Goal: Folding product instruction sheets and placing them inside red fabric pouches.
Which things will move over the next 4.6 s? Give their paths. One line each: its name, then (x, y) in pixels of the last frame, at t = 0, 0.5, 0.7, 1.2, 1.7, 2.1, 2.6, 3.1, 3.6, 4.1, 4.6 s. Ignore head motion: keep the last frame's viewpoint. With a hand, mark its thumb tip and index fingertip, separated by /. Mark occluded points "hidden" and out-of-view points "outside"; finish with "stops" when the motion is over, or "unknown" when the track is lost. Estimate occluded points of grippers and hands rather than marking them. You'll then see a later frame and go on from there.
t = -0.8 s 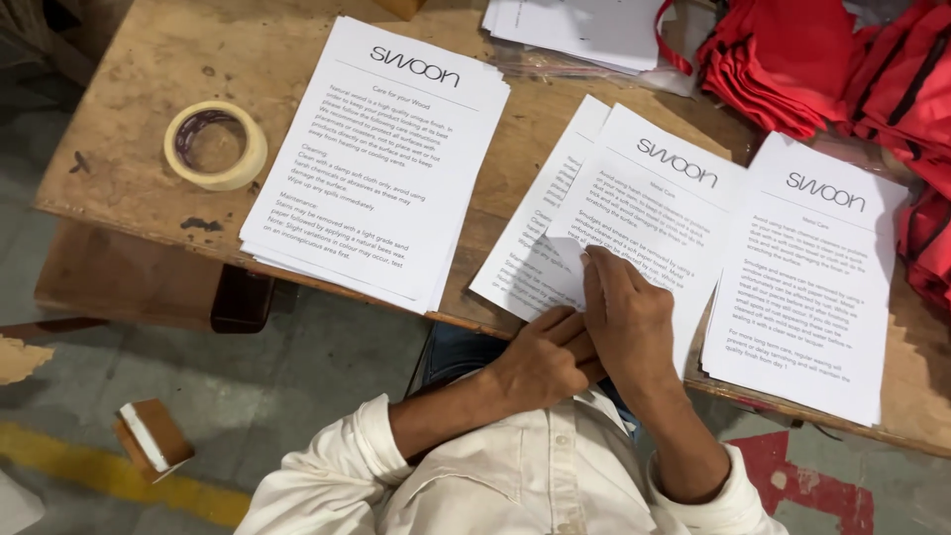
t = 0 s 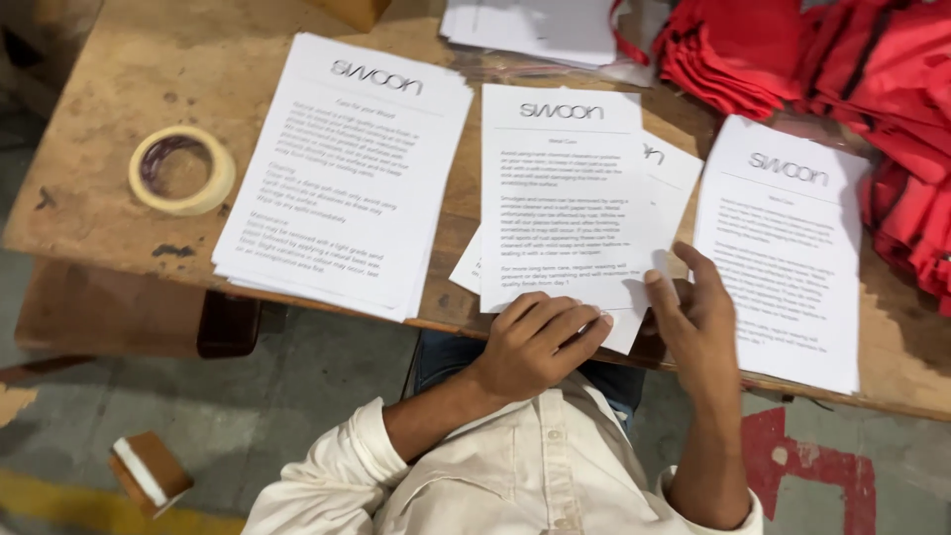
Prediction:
small bunch of white Swoon instruction sheets: (572, 211) (636, 235) (629, 245) (665, 180) (638, 218) (639, 213) (612, 248) (602, 228) (565, 231) (550, 231) (550, 236)
left hand: (590, 335)/(603, 318) (575, 252)/(513, 133) (537, 226)/(512, 64) (512, 188)/(505, 170) (539, 200)/(514, 134) (530, 187)/(496, 150) (508, 228)/(485, 159) (508, 233)/(481, 172) (509, 237)/(476, 179) (501, 240)/(471, 185) (499, 241)/(469, 187)
right hand: (650, 274)/(681, 249) (732, 312)/(796, 252) (795, 309)/(914, 236) (736, 238)/(754, 220) (722, 257)/(733, 239) (720, 252)/(728, 232) (727, 190)/(744, 147) (584, 65)/(583, 28) (460, 53)/(448, 17) (468, 60)/(445, 42) (468, 63)/(448, 38)

